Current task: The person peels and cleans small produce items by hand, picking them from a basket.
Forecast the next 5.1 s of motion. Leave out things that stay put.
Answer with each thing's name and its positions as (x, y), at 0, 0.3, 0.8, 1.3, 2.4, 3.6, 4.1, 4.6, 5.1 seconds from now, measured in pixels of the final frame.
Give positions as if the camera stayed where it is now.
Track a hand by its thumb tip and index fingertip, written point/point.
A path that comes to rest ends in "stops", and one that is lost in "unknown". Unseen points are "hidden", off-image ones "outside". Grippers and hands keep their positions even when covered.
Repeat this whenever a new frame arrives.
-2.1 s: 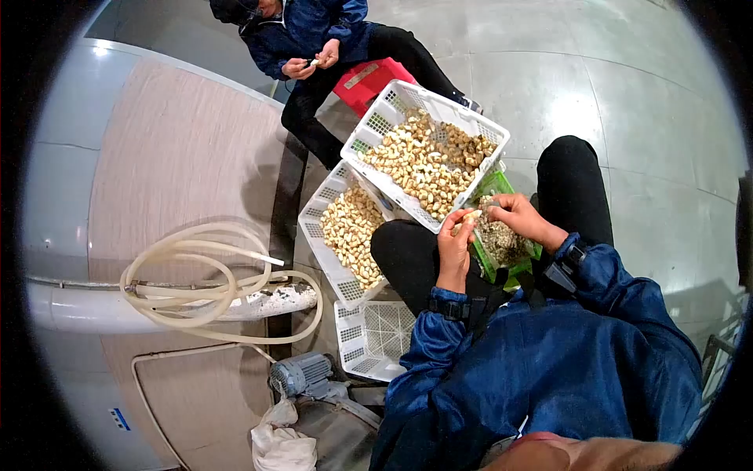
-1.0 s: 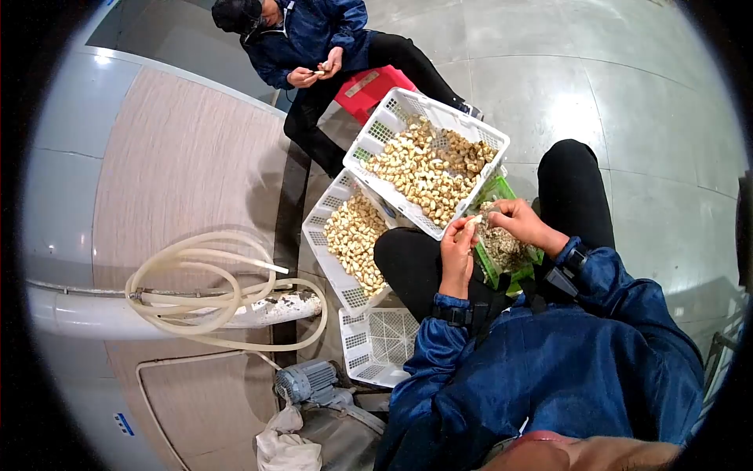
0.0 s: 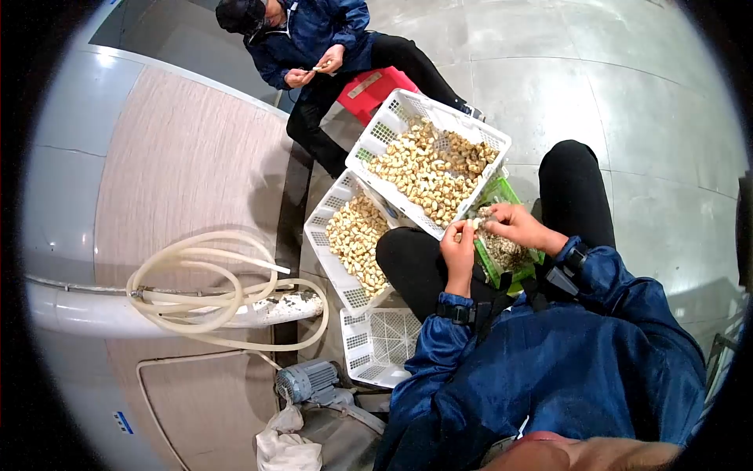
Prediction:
small metal peeling blade: (482, 220) (491, 204) (486, 217) (491, 212) (483, 220) stops
few pale produce pieces: (471, 225) (472, 225) (474, 235) (452, 241) (469, 236) (474, 230) stops
left hand: (468, 222)/(472, 225) (463, 221)/(471, 223) (466, 222)/(475, 226) (440, 220)/(450, 223) (470, 229)/(469, 219) (477, 228)/(471, 220) stops
right hand: (488, 224)/(496, 228) (494, 210)/(498, 218) (490, 222)/(496, 231) (493, 215)/(497, 227) (489, 223)/(494, 232) stops

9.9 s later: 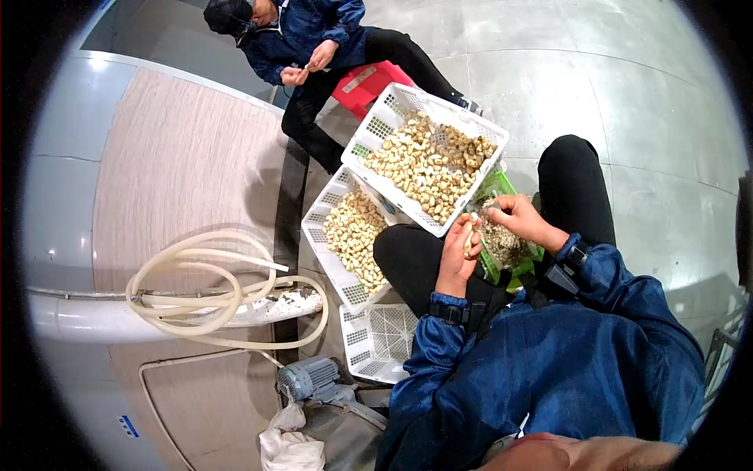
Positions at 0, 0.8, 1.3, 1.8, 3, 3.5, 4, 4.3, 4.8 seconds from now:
small metal peeling blade: (486, 210) (484, 213) (490, 201) (493, 202) (501, 204) (500, 209) (491, 211) stops
few pale produce pieces: (473, 230) (473, 224) (391, 236) (478, 239) (364, 271) (337, 263) (335, 254) (333, 247) (339, 247)
left hand: (465, 222)/(471, 217) (471, 224)/(472, 216) (375, 224)/(380, 223) (477, 224)/(479, 218) (355, 258)/(355, 254) (341, 265)/(343, 264) (336, 243)/(335, 244) (328, 246)/(326, 241) (331, 246)/(330, 236)

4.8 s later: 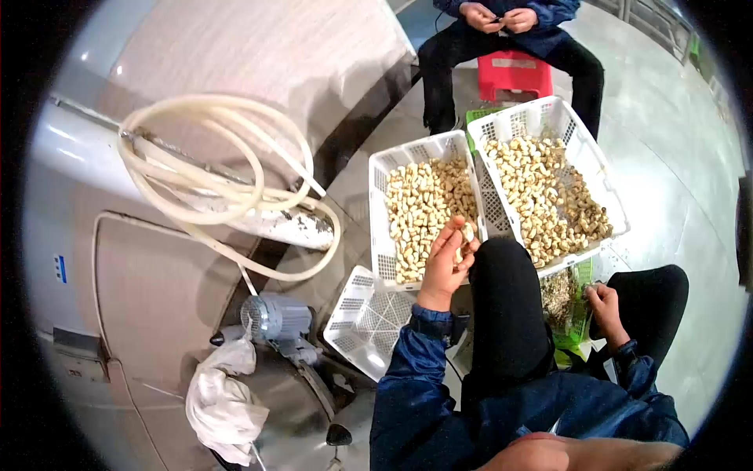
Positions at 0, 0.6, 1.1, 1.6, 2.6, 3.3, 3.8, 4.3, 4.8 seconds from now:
small metal peeling blade: (589, 288) (616, 297) (630, 301) (623, 302) (625, 300) (627, 302) (632, 306) stops
few pale produce pieces: (465, 239) (566, 278) (604, 287) (616, 296) (608, 302) (602, 302) (612, 300) (615, 306) (613, 307)
left hand: (455, 231)/(462, 220) (564, 274)/(568, 259) (611, 296)/(608, 278) (621, 300)/(626, 285) (612, 279)/(619, 282) (607, 285)/(611, 280) (615, 299)/(617, 288) (619, 307)/(622, 298) (619, 309)/(622, 300)
right hand: (590, 289)/(589, 300) (618, 301)/(612, 308) (629, 304)/(623, 316) (624, 306)/(617, 316) (623, 307)/(618, 317) (627, 307)/(621, 316) (631, 312)/(624, 316) (626, 314)/(622, 315) (632, 317)/(626, 318)

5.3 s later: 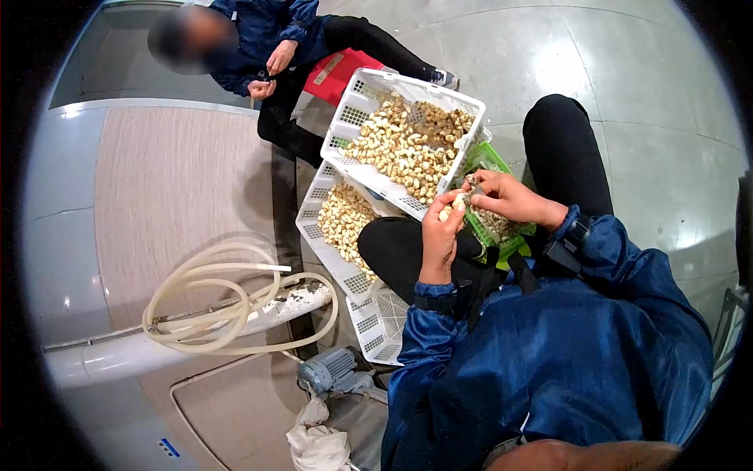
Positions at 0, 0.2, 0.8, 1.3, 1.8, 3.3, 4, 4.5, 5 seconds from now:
few pale produce pieces: (453, 206) (454, 203) (458, 205) (455, 208) (455, 207) (454, 209) (456, 212) (459, 212) (430, 214)
left hand: (462, 205)/(460, 193) (455, 202)/(455, 191) (451, 199)/(453, 195) (445, 201)/(448, 193) (448, 202)/(449, 194) (448, 201)/(455, 199) (447, 203)/(457, 200) (448, 204)/(454, 198) (418, 204)/(423, 197)

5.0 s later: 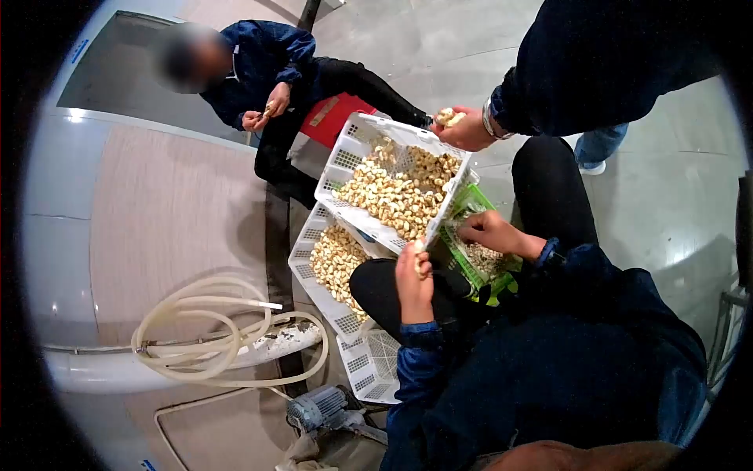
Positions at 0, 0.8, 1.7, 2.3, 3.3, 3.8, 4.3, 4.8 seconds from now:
handful of pale produce pieces: hidden hidden hidden (415, 184) (439, 254) stops
left hand: (408, 244)/(412, 238) (397, 160)/(396, 147) (465, 184)/(463, 159) (392, 166)/(414, 153) (427, 246)/(433, 241) stops

